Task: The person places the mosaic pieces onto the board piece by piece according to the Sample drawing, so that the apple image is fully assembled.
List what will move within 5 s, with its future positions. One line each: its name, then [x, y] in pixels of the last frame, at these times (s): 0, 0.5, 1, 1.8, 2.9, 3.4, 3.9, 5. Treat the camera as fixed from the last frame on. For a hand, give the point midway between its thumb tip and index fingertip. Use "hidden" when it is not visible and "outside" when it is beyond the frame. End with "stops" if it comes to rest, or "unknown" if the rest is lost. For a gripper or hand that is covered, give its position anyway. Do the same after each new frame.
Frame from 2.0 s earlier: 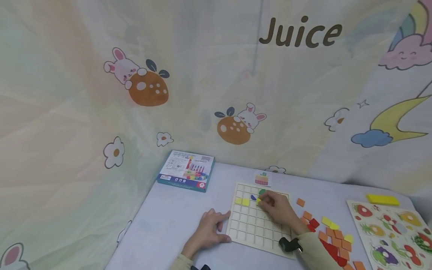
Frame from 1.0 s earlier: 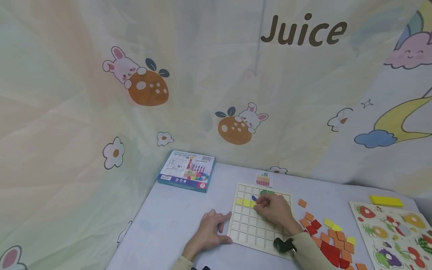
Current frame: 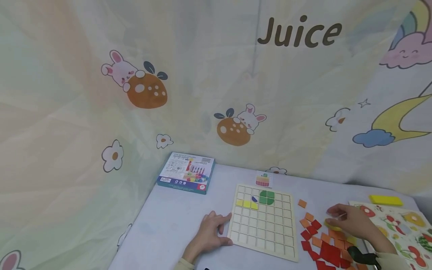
yellow square mosaic tile: [335, 228] [334, 226] [332, 225] [287, 204] [262, 207] stops
yellow square mosaic tile: [328, 224] [328, 224] [328, 224] [328, 224] [328, 224] [328, 224] hidden [300, 208]
right hand: [328, 219] [338, 230] [333, 229] [291, 206] [263, 209] [265, 209] [315, 205] [300, 209]

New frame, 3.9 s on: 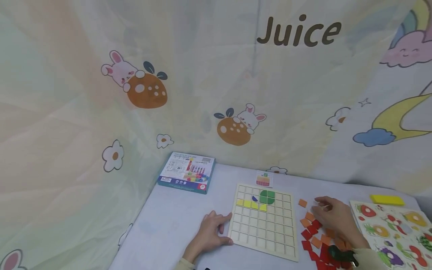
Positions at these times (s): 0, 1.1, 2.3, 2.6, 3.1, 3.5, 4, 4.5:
yellow square mosaic tile: hidden [299, 208] [271, 208] stops
yellow square mosaic tile: [353, 240] [353, 240] [353, 240] [353, 240] [353, 240] [353, 240] [355, 239] [356, 232]
right hand: [315, 205] [300, 209] [274, 210] [275, 211] [300, 212] [351, 232] [358, 244] [357, 238]

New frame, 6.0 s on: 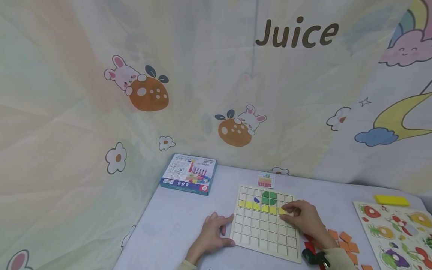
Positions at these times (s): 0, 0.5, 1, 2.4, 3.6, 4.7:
orange square mosaic tile: hidden hidden hidden [308, 219] [297, 213] [283, 220]
right hand: [284, 214] [284, 214] [284, 214] [313, 221] [299, 214] [287, 221]

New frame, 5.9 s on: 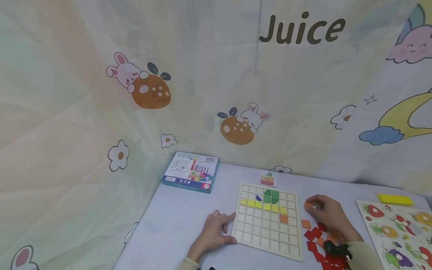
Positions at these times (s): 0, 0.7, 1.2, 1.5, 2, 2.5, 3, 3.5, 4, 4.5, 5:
orange square mosaic tile: [308, 205] [310, 212] [303, 209] [291, 218] [284, 226] stops
orange square mosaic tile: [306, 224] [306, 224] [306, 224] [306, 224] [306, 224] [306, 224] [306, 224] [306, 225] [302, 216] [283, 214] [276, 216]
right hand: [309, 207] [311, 212] [305, 210] [295, 219] [287, 230] [288, 230] [311, 223] [308, 226] [302, 217] [286, 215] [279, 219]

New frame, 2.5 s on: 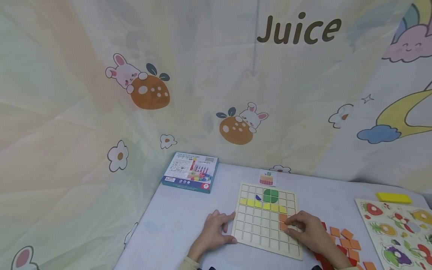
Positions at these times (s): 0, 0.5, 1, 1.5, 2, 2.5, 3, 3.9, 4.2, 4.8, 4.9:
orange square mosaic tile: [305, 223] [305, 223] [305, 223] [301, 215] [283, 213] [276, 216] stops
right hand: [287, 229] [310, 222] [307, 224] [301, 215] [285, 214] [278, 218] [278, 218] [302, 213] [320, 220] [328, 228] [332, 231]

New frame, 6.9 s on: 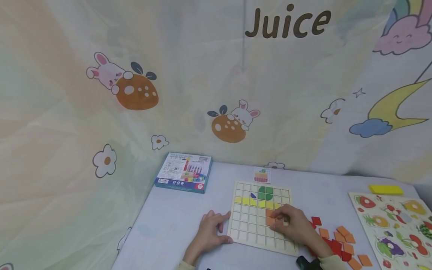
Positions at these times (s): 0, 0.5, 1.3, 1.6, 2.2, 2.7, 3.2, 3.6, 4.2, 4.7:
orange square mosaic tile: [324, 233] [324, 233] [320, 231] [318, 230] [306, 213] [274, 208] [263, 211] stops
right hand: [272, 223] [271, 223] [320, 230] [320, 231] [305, 212] [276, 209] [265, 213] [264, 214] [268, 211] [315, 228]

